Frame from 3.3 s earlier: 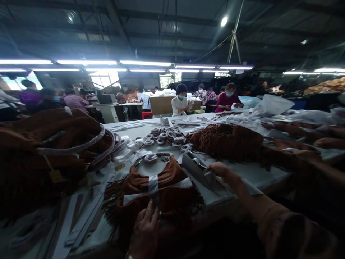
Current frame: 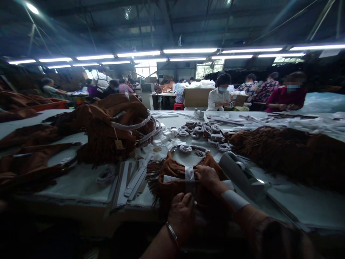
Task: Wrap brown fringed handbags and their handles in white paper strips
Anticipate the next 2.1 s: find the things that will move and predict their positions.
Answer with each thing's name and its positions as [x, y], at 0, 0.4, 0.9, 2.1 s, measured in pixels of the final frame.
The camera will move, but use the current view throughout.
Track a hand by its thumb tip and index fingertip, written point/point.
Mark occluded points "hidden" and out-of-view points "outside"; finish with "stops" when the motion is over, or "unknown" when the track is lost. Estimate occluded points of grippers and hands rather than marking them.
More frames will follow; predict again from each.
brown fringed handbag banded with white paper: [188, 183] [191, 188] [190, 195] [192, 194]
left hand: [193, 207]/[197, 198] [168, 180]/[162, 171] [170, 184]/[167, 174] [170, 176]/[167, 173]
right hand: [197, 173]/[196, 172] [217, 176]/[219, 170] [219, 187]/[218, 172] [228, 205]/[233, 188]

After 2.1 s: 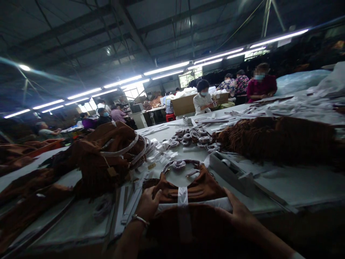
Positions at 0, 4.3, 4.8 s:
brown fringed handbag banded with white paper: [184, 205] [205, 144] [205, 144]
brown fringed handbag with front zipper: [103, 155] [148, 175] [195, 229]
left hand: [160, 192]/[159, 190] [136, 141]/[137, 143] [165, 185]/[167, 180]
right hand: [217, 207]/[222, 189] [194, 179]/[195, 160] [219, 205]/[221, 204]

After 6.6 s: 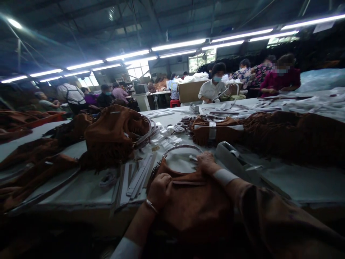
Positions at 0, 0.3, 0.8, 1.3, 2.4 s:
brown fringed handbag with front zipper: [193, 201] [193, 201] [193, 201] [192, 199] [185, 185]
left hand: [171, 183]/[174, 180] [165, 181]/[168, 181] [164, 184]/[167, 184] [165, 185]/[168, 185] [155, 198]/[153, 189]
right hand: [199, 162]/[199, 163] [208, 156]/[205, 155] [207, 160]/[207, 159] [218, 165]/[218, 168] [210, 212]/[202, 206]

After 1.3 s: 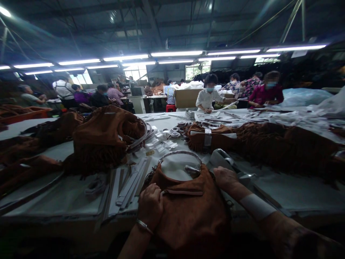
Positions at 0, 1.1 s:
brown fringed handbag with front zipper: [188, 209] [182, 194]
left hand: [160, 193]/[163, 193] [150, 208]/[147, 198]
right hand: [215, 172]/[214, 176] [208, 223]/[200, 217]

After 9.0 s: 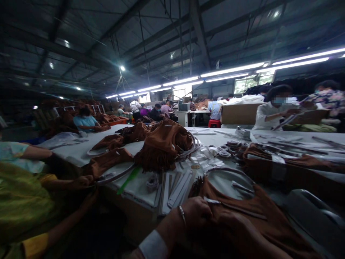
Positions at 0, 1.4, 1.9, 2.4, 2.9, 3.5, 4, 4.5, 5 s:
brown fringed handbag with front zipper: [245, 222] [252, 224] [248, 217] [249, 219] [241, 219] [244, 218] [241, 215] [251, 221] [253, 227]
right hand: [222, 228]/[224, 233] [211, 216]/[217, 219] [217, 218]/[213, 214] [219, 228]/[214, 224] [285, 251]/[282, 254] [272, 230]/[288, 247] [274, 233]/[285, 249] [283, 254]/outside [287, 249]/outside

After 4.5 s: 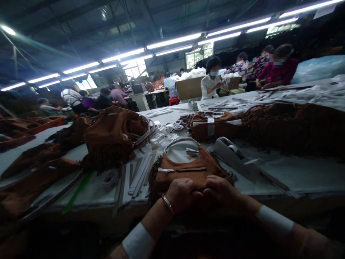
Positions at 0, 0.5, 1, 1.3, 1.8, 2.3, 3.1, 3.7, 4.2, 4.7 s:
left hand: [202, 195]/[193, 192] [187, 200]/[178, 196] [183, 185]/[178, 188] [179, 180]/[177, 181] [196, 204]/[196, 187] [196, 203]/[196, 185] [179, 191]/[175, 183] [165, 171]/[162, 177] [167, 175]/[162, 175] [200, 183]/[204, 174]
right hand: [204, 189]/[211, 194] [207, 184]/[214, 189] [202, 179]/[210, 185] [203, 178]/[209, 181] [206, 176]/[213, 180] [208, 166]/[207, 165] [196, 184]/[190, 175] [197, 184]/[192, 175] [196, 184]/[192, 175] [198, 183]/[193, 171]

